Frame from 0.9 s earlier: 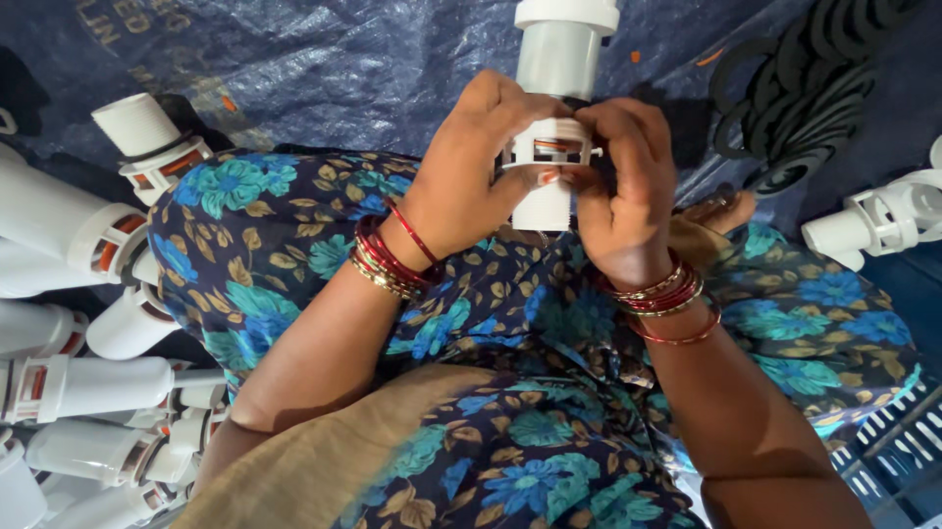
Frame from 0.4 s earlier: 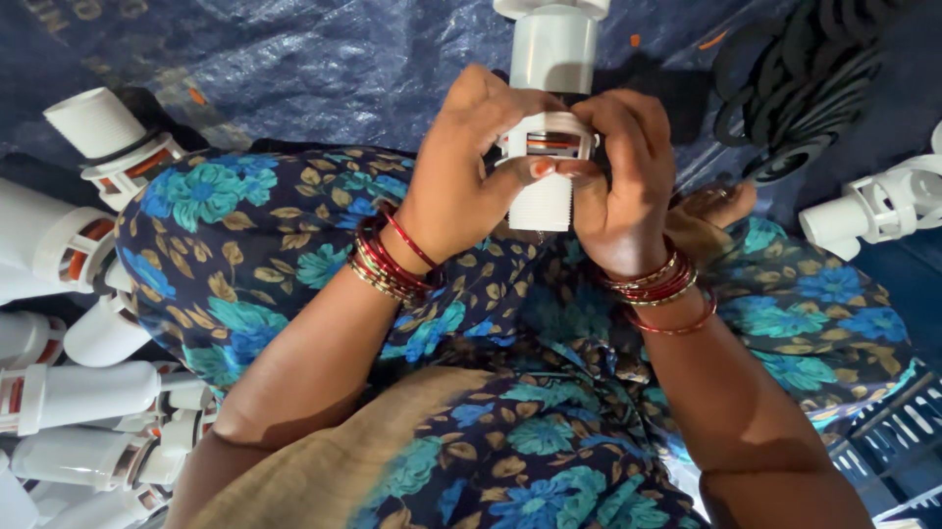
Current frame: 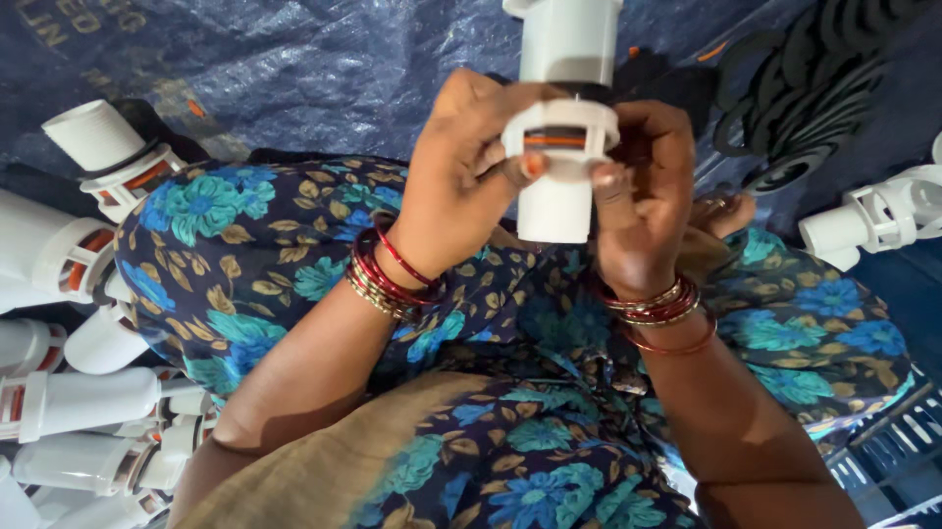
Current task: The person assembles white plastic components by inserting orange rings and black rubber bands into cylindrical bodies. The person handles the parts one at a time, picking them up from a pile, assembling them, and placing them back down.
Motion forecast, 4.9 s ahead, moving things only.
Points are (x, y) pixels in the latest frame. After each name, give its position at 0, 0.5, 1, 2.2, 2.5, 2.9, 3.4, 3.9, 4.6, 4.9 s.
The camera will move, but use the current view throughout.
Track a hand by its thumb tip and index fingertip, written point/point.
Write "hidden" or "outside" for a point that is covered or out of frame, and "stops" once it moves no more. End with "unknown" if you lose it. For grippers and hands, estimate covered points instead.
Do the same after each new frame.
white plastic cylindrical valve: (567, 81) (569, 64) (581, 34) (618, 69) (596, 61) (635, 30) (659, 55) (659, 39) (655, 74) (648, 75)
left hand: (543, 160)/(550, 100) (543, 183)/(546, 119) (542, 123)/(560, 79) (571, 126)/(572, 65) (566, 109)/(572, 61) (620, 92)/(625, 34) (671, 107)/(673, 47) (673, 91)/(672, 34) (677, 86)/(679, 38) (664, 113)/(657, 65)
right hand: (599, 171)/(611, 121) (594, 159)/(613, 130) (613, 153)/(625, 103) (617, 171)/(636, 125) (768, 149)/(743, 105) (738, 112)/(728, 81) (722, 23)/outside (750, 60)/(732, 44) (682, 200)/(697, 157) (671, 180)/(674, 155)

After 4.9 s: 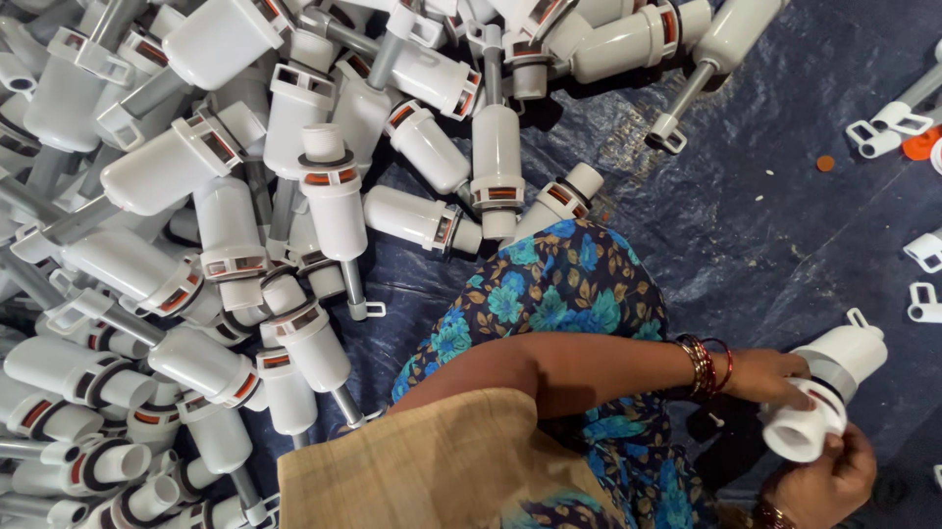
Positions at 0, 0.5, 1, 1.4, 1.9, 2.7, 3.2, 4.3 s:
white plastic cylindrical valve: (827, 381) (837, 374) (842, 398) (847, 400) (859, 403) (834, 390) (823, 392) (823, 385)
left hand: (815, 408)/(811, 387) (827, 403)/(833, 381) (836, 434)/(851, 416) (849, 431)/(868, 411) (864, 424)/(877, 409) (839, 414)/(840, 394) (836, 417)/(832, 401) (838, 411)/(833, 392)
right hand: (826, 432)/(828, 425) (838, 431)/(846, 425) (843, 416)/(847, 412) (840, 412)/(841, 407) (839, 408)/(838, 402) (833, 432)/(838, 427) (809, 440)/(824, 432) (814, 430)/(826, 420)

